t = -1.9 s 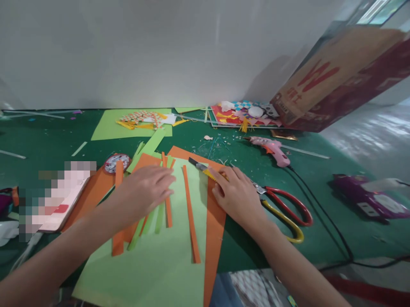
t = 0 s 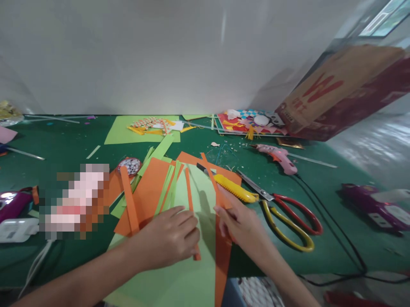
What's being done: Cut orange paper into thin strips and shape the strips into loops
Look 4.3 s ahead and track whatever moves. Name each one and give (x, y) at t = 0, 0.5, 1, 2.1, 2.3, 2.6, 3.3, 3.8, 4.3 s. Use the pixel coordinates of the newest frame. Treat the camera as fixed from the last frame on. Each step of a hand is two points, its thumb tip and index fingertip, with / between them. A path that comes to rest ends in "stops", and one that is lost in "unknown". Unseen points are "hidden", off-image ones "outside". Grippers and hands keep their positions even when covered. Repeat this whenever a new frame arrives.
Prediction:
yellow utility knife: (229, 185) (229, 185) (229, 185) (224, 181) (223, 180) (229, 176) (246, 214) (246, 233) (245, 233)
thin orange paper strip: (215, 188) (207, 185) (201, 184) (193, 184) stops
thin orange paper strip: (192, 209) (192, 208) (180, 207) (181, 214) stops
left hand: (199, 247)/(192, 233) (191, 231)/(192, 236) (183, 232)/(183, 237) (199, 211)/(199, 198) (201, 209)/(199, 197) (204, 212)/(197, 204) (204, 211)/(196, 205) (199, 210)/(200, 210) (198, 209)/(199, 210)
right hand: (215, 204)/(208, 195) (208, 205)/(202, 189) (204, 203)/(196, 189) (222, 186)/(216, 174) (224, 181)/(214, 173) (229, 177)/(218, 167) (252, 219)/(234, 207) (254, 239)/(230, 231) (251, 239)/(228, 230)

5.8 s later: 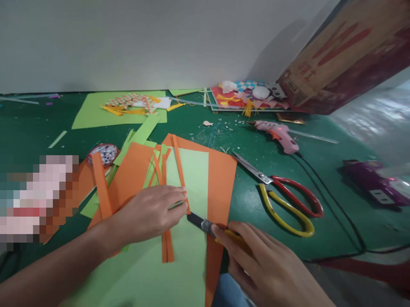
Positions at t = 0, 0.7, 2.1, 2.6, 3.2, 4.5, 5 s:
yellow utility knife: (231, 237) (231, 230) (233, 233) (234, 229) (237, 228) (233, 227) (232, 223)
left hand: (185, 207)/(182, 208) (186, 207)/(186, 206) (182, 213)/(186, 210) (183, 214)/(185, 211) (186, 216)/(185, 209) (190, 212)/(185, 209) (189, 211)/(184, 209)
right hand: (235, 247)/(213, 228) (233, 239)/(212, 222) (239, 244)/(214, 225) (236, 241)/(213, 222) (241, 238)/(220, 221) (235, 235)/(213, 218) (231, 231)/(212, 215)

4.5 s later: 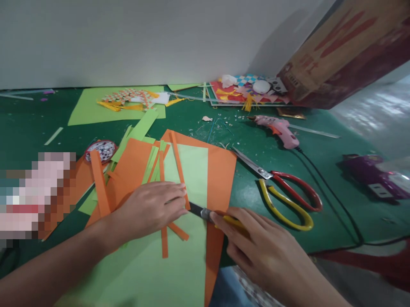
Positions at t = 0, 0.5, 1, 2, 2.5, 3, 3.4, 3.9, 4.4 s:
yellow utility knife: (232, 222) (231, 218) (229, 211) (230, 219) (227, 208) (222, 197) (226, 204) (229, 215) (224, 204)
thin orange paper strip: (180, 169) (180, 170) (180, 169) (181, 169) (180, 169) (180, 169) (181, 174) (184, 189) (183, 190)
left hand: (189, 207)/(183, 205) (188, 206)/(182, 205) (188, 208)/(183, 204) (194, 213)/(182, 187) (194, 212)/(184, 188) (195, 212)/(183, 186) (197, 218)/(186, 194) (197, 219)/(183, 183) (196, 218)/(182, 183)
right hand: (233, 230)/(212, 214) (230, 226)/(211, 211) (228, 219)/(209, 205) (230, 227)/(210, 211) (227, 217)/(207, 202) (222, 205)/(206, 192) (226, 212)/(207, 198) (230, 223)/(209, 207) (224, 212)/(206, 198)

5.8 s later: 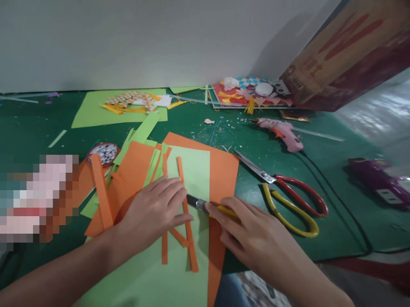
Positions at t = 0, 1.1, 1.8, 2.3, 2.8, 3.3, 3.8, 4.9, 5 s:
yellow utility knife: (227, 212) (228, 211) (228, 209) (224, 201) (223, 197) (223, 195) (221, 192) stops
left hand: (198, 216)/(185, 195) (192, 209)/(182, 195) (192, 208)/(184, 187) (193, 208)/(183, 190) (192, 209)/(182, 187) (192, 211)/(182, 183) stops
right hand: (226, 220)/(205, 204) (227, 219)/(208, 205) (226, 219)/(209, 205) (221, 211)/(206, 195) (220, 206)/(204, 193) (221, 204)/(204, 191) (220, 200)/(204, 189) stops

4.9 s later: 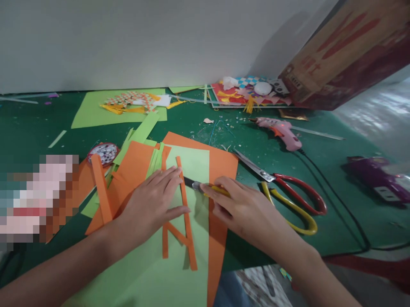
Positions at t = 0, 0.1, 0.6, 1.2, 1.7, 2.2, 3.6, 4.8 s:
yellow utility knife: (220, 191) (220, 190) (218, 185) (219, 188) (219, 189) (217, 180) (216, 162) hidden
thin orange paper strip: (186, 210) (186, 210) (186, 210) (185, 218) (186, 221) (186, 222) (185, 220) (165, 232)
wide orange paper strip: (104, 201) (104, 201) (104, 201) (104, 201) (103, 204) (94, 220) (88, 215) (88, 215)
left hand: (192, 209)/(183, 182) (192, 209)/(182, 182) (191, 210)/(182, 182) (195, 213)/(182, 186) (190, 204)/(178, 176) (191, 204)/(180, 177) (188, 202)/(178, 176) (162, 180)/(180, 197)
right hand: (220, 198)/(203, 187) (220, 197)/(203, 187) (217, 192)/(200, 181) (216, 196)/(200, 184) (219, 197)/(201, 186) (214, 187)/(198, 177) (213, 165)/(205, 153) (167, 152)/(167, 167)

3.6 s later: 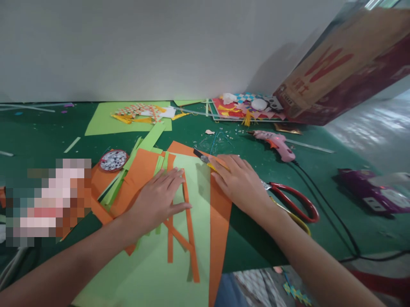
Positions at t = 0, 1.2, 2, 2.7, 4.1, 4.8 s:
thin orange paper strip: (190, 222) (180, 225) stops
thin orange paper strip: (175, 233) (175, 233) (155, 204) (161, 161) (147, 164) (155, 175)
left hand: (193, 206)/(183, 181) (173, 184)/(187, 200) (133, 153)/(117, 177) (152, 162)/(154, 170) (148, 152)/(148, 173) (157, 166)/(155, 176)
right hand: (216, 173)/(209, 161) (179, 160)/(178, 172) (155, 209)/(150, 206) (156, 179)/(160, 197) (173, 157)/(176, 167) (158, 170)/(162, 188)

